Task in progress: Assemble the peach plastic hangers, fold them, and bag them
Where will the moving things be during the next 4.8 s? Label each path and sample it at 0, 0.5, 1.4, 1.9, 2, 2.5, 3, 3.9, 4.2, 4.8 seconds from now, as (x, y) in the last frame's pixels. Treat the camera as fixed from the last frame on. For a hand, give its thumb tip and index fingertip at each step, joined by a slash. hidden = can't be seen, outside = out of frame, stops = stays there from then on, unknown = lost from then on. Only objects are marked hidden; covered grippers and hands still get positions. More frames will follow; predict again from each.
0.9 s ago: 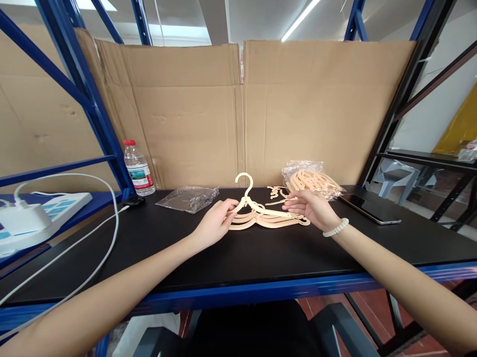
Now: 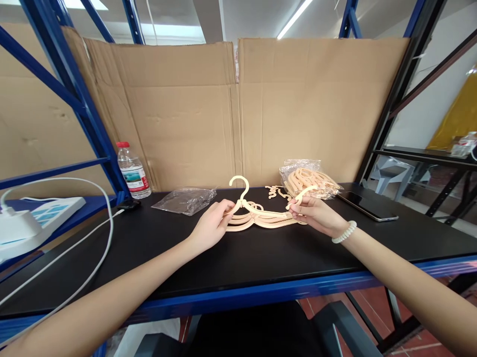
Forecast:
peach plastic hanger: (242, 202) (243, 203) (244, 205) (242, 205) (242, 204) (244, 201) (240, 197) (254, 213) (252, 212) (248, 204)
peach hanger extension piece: (302, 194) (294, 200) (292, 202) (294, 200) (295, 198) (303, 195) (307, 190) (304, 209) (301, 209) (298, 204)
left hand: (231, 215)/(234, 214) (232, 215)/(235, 216) (233, 217)/(236, 218) (234, 218)/(238, 217) (234, 218)/(239, 217) (235, 218)/(241, 214) (235, 214)/(239, 207) (241, 234)/(240, 236) (242, 232)/(247, 224) (248, 227)/(239, 207)
right hand: (292, 208)/(293, 207) (291, 214)/(293, 211) (289, 213)/(290, 213) (286, 215)/(291, 215) (286, 215)/(292, 214) (288, 211)/(294, 209) (298, 196)/(295, 197) (314, 216)/(313, 217) (309, 207)/(300, 208) (260, 227)/(264, 206)

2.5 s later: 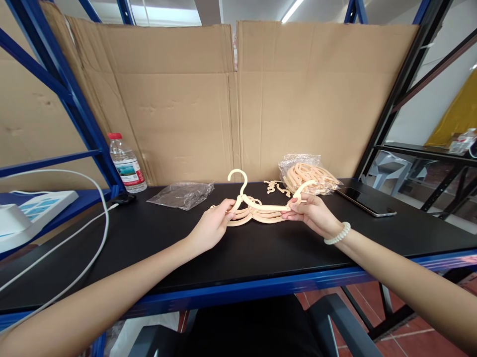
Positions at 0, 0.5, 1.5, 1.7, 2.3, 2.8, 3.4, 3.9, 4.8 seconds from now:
peach plastic hanger: (241, 196) (237, 192) (251, 208) (250, 207) (246, 200) stops
peach plastic hanger: (252, 218) (252, 218) (252, 218) (252, 218) (248, 213) stops
peach plastic hanger: (251, 214) (251, 214) (251, 214) (251, 214) (248, 208) stops
peach plastic hanger: (250, 210) (250, 210) (250, 210) (250, 210) (247, 203) stops
peach hanger extension piece: (301, 190) (306, 185) (301, 205) (299, 204) (298, 199) (297, 199) (299, 200) (298, 200) (295, 202)
left hand: (233, 213)/(238, 209) (232, 209)/(236, 202) (238, 229)/(238, 231) (239, 228)/(244, 219) (245, 222)/(237, 202) (245, 217)/(239, 200) (240, 214)/(238, 195) (222, 214)/(230, 198) (215, 204)/(218, 208)
right hand: (286, 207)/(292, 204) (297, 192)/(294, 192) (312, 212)/(311, 212) (307, 202)/(298, 204) (257, 222)/(261, 201) (256, 218)/(261, 198) (260, 216)/(263, 195) (281, 194)/(280, 194) (290, 190)/(287, 192)

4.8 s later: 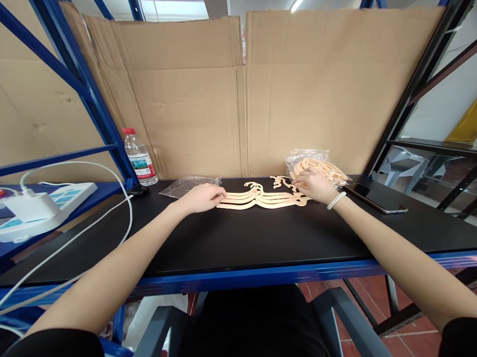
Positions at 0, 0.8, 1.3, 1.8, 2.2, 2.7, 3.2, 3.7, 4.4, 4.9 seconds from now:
peach plastic hanger: (256, 202) (256, 202) (256, 202) (256, 203) (256, 203) (256, 203) (260, 206) (270, 194) (281, 191) (281, 192)
peach hanger extension piece: hidden hidden (291, 179) (268, 173) (239, 197) (221, 180) (209, 182) (207, 187) (218, 187) (221, 189)
left hand: (223, 196)/(225, 200) (223, 196)/(226, 199) (226, 194)/(232, 192) (263, 205)/(261, 197) (256, 204)/(253, 209) (239, 191)/(239, 188) (229, 193)/(226, 189) (227, 194)/(225, 195) (232, 201)/(226, 200) (232, 204)/(227, 202)
right hand: (296, 184)/(293, 186) (294, 185)/(290, 188) (292, 181)/(292, 185) (262, 195)/(270, 192) (255, 209)/(255, 210) (266, 211)/(266, 211) (268, 211)/(269, 213) (274, 205)/(268, 198) (276, 195)/(271, 202) (275, 197)/(277, 209)

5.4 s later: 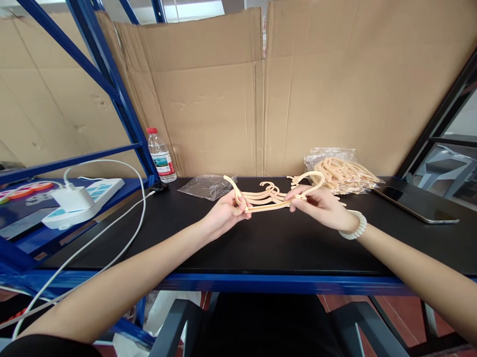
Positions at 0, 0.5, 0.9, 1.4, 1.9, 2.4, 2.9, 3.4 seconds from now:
peach plastic hanger: (300, 196) (298, 195) (299, 188) (299, 184) (284, 205) (282, 210) (278, 211) (276, 202)
peach hanger extension piece: (235, 187) (229, 187) (224, 194) (236, 182) (219, 207) (211, 213) (212, 216) (217, 206)
left hand: (251, 209)/(241, 203) (247, 204)/(239, 200) (246, 201)/(236, 199) (262, 222)/(263, 218) (249, 218)/(256, 218) (246, 220)/(250, 222) (271, 228)/(269, 205) (274, 213)/(266, 196)
right hand: (294, 200)/(293, 213) (290, 200)/(289, 212) (290, 190)/(289, 201) (296, 183)/(296, 189) (283, 204)/(287, 189) (284, 205)/(285, 210) (274, 218)/(277, 196) (272, 206)/(277, 188)

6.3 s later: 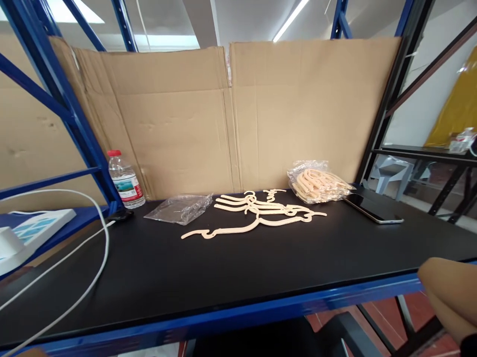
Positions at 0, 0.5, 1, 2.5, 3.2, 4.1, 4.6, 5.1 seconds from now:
peach plastic hanger: (249, 206) (249, 206) (249, 206) (253, 209) (250, 200) (264, 206) (272, 216) (271, 220)
peach hanger extension piece: hidden hidden hidden (208, 190) (200, 191) (206, 208) (210, 210) (212, 210)

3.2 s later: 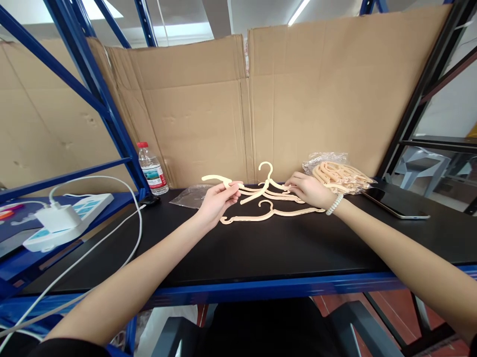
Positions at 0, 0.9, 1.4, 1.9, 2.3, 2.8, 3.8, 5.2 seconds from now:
peach plastic hanger: (265, 188) (283, 190) (294, 198) (295, 200) (296, 207) (297, 202) (276, 209) (275, 207)
peach hanger extension piece: (219, 178) (224, 194) (228, 195) (230, 196) (229, 196) (222, 198) (216, 219) (220, 211)
left hand: (241, 185)/(242, 185) (243, 206)/(239, 205) (246, 211)/(240, 210) (245, 212)/(239, 212) (247, 215)/(238, 212) (247, 213)/(235, 211) (253, 230)/(262, 227) (256, 230)/(260, 217)
right hand: (292, 186)/(286, 188) (290, 202)/(293, 204) (289, 200)/(295, 208) (291, 205)/(292, 211) (289, 211)/(288, 216) (289, 206)/(290, 207) (274, 207)/(274, 197) (296, 211)/(294, 210)

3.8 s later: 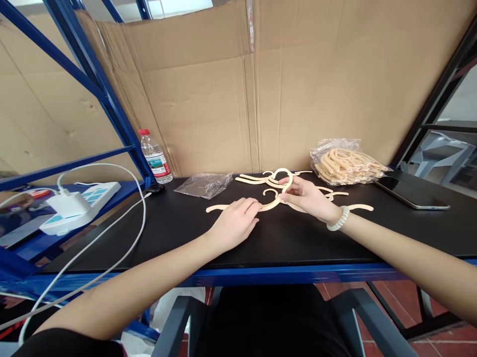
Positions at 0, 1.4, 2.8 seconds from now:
peach hanger extension piece: (218, 207) (222, 200) (228, 202)
left hand: (256, 218)/(265, 216) (259, 219)/(263, 205) (219, 200)/(225, 201)
right hand: (278, 196)/(279, 185) (301, 200)/(299, 199) (330, 200)/(324, 194)

